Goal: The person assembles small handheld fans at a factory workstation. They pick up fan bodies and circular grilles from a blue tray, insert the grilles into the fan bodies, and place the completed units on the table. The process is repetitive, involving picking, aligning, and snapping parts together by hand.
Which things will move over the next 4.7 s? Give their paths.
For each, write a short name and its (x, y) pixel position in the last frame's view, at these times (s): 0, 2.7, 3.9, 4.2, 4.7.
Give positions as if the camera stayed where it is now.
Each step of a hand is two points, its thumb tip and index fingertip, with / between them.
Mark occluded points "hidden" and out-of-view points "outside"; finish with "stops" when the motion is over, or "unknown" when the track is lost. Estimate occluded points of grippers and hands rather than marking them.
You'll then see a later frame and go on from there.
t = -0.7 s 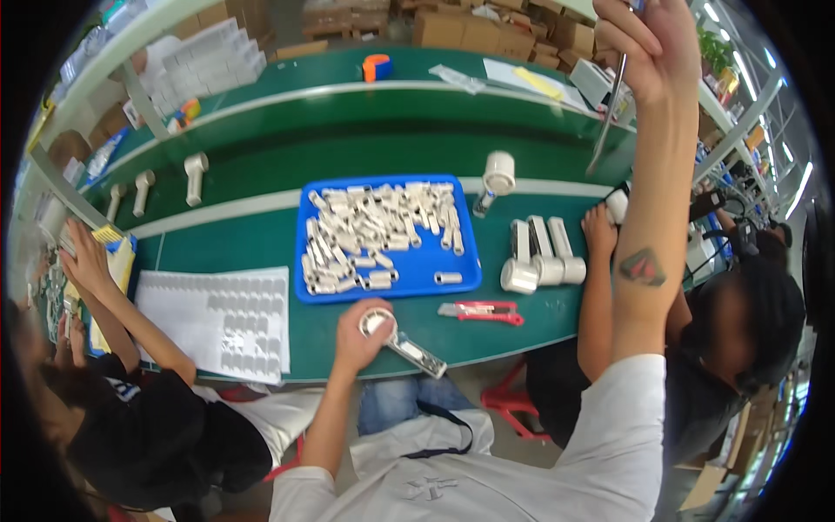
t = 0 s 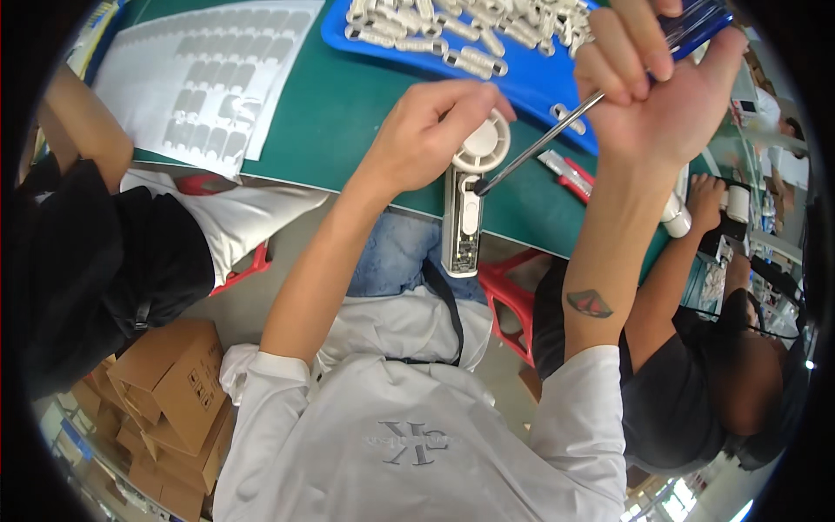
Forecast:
blue-handled screwdriver: (607, 91) (534, 82) (619, 101) (618, 80) (605, 115)
white handheld fan: (470, 187) (469, 189) (465, 192) (460, 184) (463, 171)
white oblong button cover: (471, 206) (477, 223) outside stops
left hand: (487, 90)/(500, 121) (498, 81)/(508, 126) (484, 101)/(496, 132) (467, 87)/(487, 124) (438, 76)/(469, 100)

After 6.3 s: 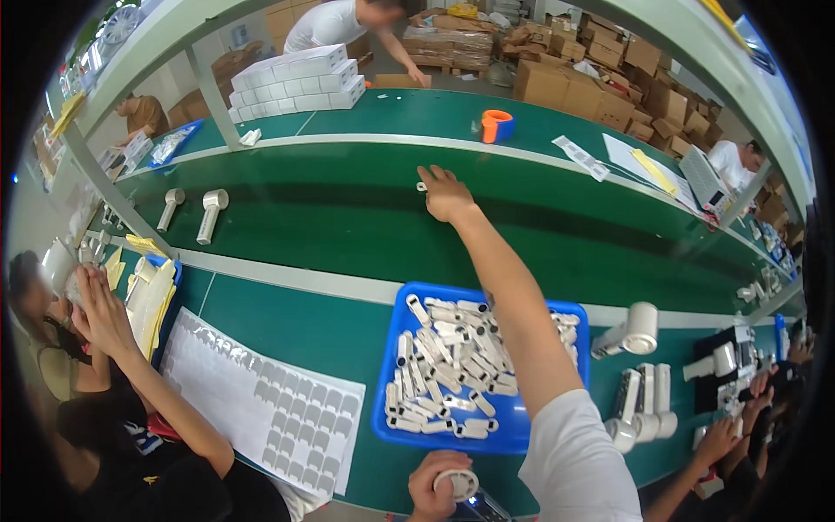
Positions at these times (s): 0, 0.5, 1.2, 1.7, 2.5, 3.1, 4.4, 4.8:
white handheld fan: (475, 500) (478, 496) (491, 469) (482, 464) (479, 474) (482, 476) (473, 474) (476, 486)
white oblong button cover: (424, 187) (451, 245) hidden hidden hidden hidden hidden hidden
white oblong button cover: (546, 431) (546, 431) (546, 431) (546, 431) (546, 431) (546, 431) (546, 420) (535, 407)
left hand: (450, 482)/(466, 467) (459, 474)/(470, 460) (472, 439)/(478, 435) (463, 434)/(471, 430) (458, 441)/(474, 437) (465, 446)/(478, 441) (459, 493)/(451, 455) (463, 495)/(452, 470)
right hand: (430, 192)/(423, 175) (439, 230)/(434, 239) (496, 485)/(503, 476) outside unknown

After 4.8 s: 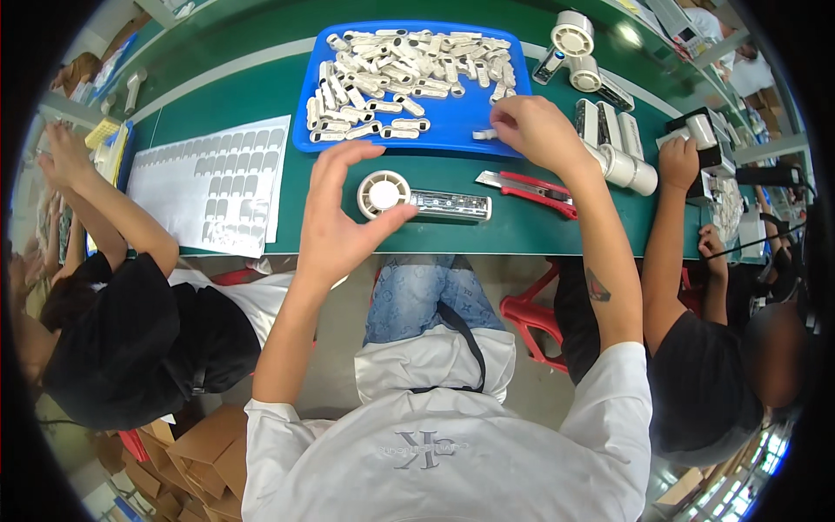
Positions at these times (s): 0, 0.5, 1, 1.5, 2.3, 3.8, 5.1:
white handheld fan: (420, 201) (408, 196) (408, 196) (408, 196) (408, 196) (420, 200) (425, 243)
white oblong button cover: (487, 133) (485, 113) (481, 176) (496, 241) (451, 211) (433, 198) (434, 255)
left hand: (402, 206)/(377, 153) (392, 179)/(383, 162) (479, 230)/(476, 169) (473, 265)/(501, 222) (422, 221)/(420, 204) (409, 218)/(419, 183) (423, 253)/(432, 224)
right hand: (493, 127)/(499, 120) (492, 125)/(494, 120) (494, 197)/(497, 128) (512, 251)/(517, 219) (462, 235)/(462, 207) (448, 205)/(445, 186) (449, 256)/(438, 213)

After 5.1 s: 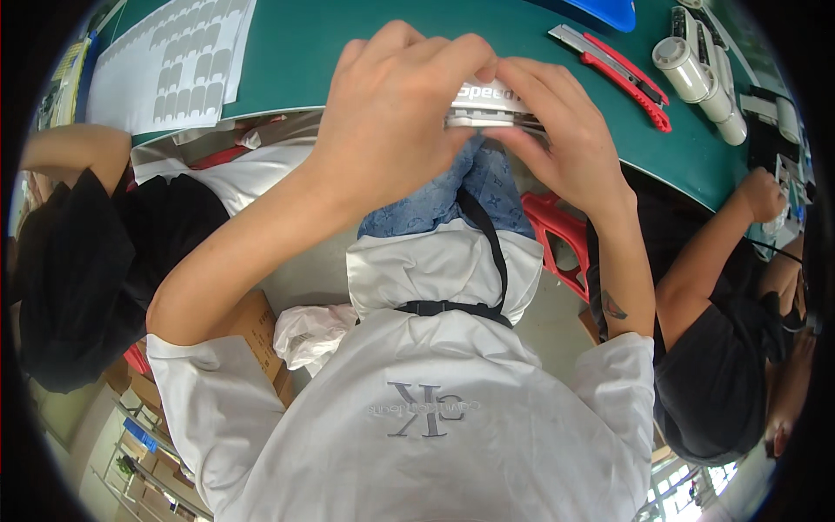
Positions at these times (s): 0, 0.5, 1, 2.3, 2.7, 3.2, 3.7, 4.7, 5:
white handheld fan: (467, 99) (468, 91) (466, 48) (385, 73) hidden outside outside stops
white oblong button cover: (480, 120) (478, 109) (494, 94) hidden hidden hidden outside stops
left hand: (457, 119)/(480, 76) (468, 113)/(489, 67) (426, 67)/outside (431, 173)/(394, 13) unknown
right hand: (495, 129)/(491, 62) (493, 128)/(493, 62) (501, 126)/(523, 39) (460, 191)/(496, 71) (478, 158)/(486, 67) (582, 150)/(595, 110) (569, 137)/(572, 104) (657, 119)/(657, 106) (649, 122)/(650, 108)

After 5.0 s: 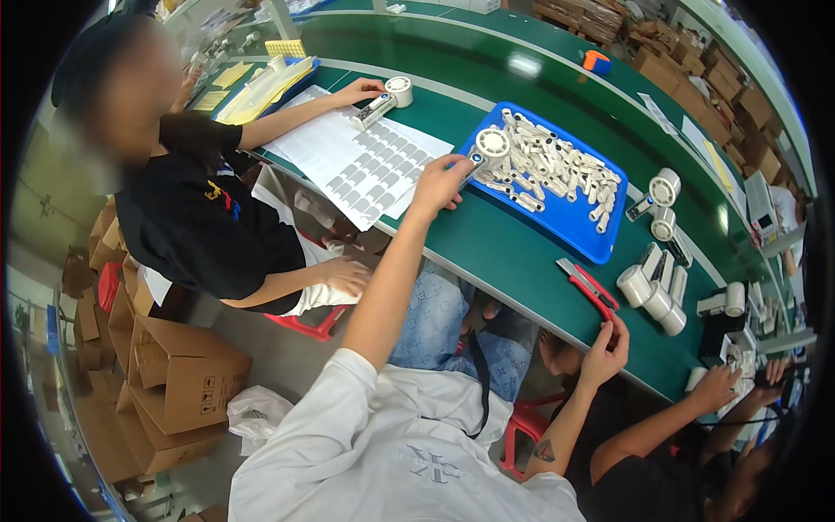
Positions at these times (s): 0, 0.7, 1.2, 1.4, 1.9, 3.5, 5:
white handheld fan: (478, 158) (475, 159) (478, 163) (473, 162) (482, 166) (467, 158) (325, 97)
red utility knife: (591, 288) (592, 292) (591, 290) (589, 286) (590, 290) (589, 287) (700, 314)
left hand: (471, 162)/(466, 163) (465, 176)/(463, 181) (465, 177)/(462, 181) (458, 175)/(456, 179) (461, 180)/(458, 183) (447, 175)/(445, 176) (570, 264)/(569, 258)
right hand: (609, 323)/(612, 315) (614, 332)/(617, 327) (606, 335)/(609, 328) (603, 333)/(605, 326) (602, 337)/(605, 330) (601, 336)/(604, 329) (666, 350)/(685, 339)

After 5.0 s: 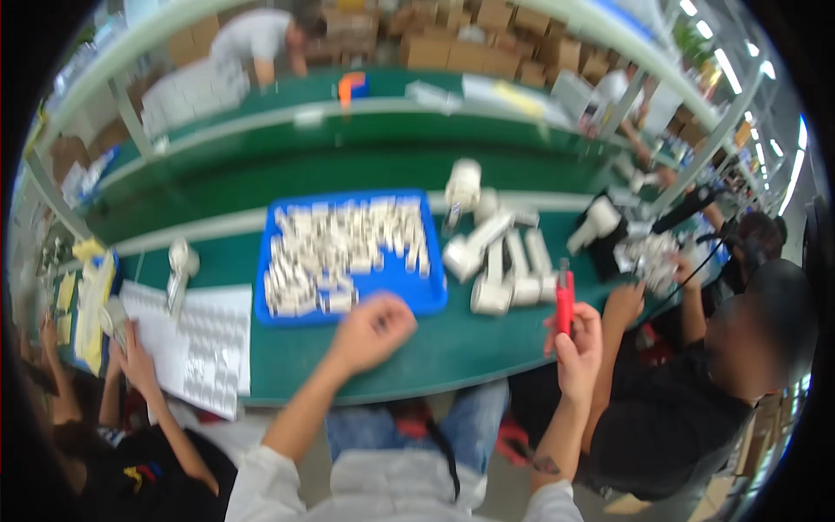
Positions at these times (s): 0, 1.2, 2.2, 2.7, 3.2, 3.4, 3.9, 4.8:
white handheld fan: (478, 243) (478, 243) (469, 234) (391, 365) (377, 343) (373, 344) (373, 344) (362, 344)
white oblong button cover: hidden hidden hidden hidden (340, 291) (340, 291) (341, 282) (373, 298)
left hand: (409, 325)/(404, 320) (457, 367)/(455, 359) (459, 257)/(448, 213) (366, 376)/(372, 350) (351, 331)/(358, 325) (343, 333)/(350, 326) (378, 370)/(358, 325) (361, 354)/(343, 317)
right hand: (555, 333)/(569, 306) (517, 312)/(461, 272) outside outside (478, 473)/(458, 477) outside (350, 290)/(345, 280) (378, 300)/(369, 279)

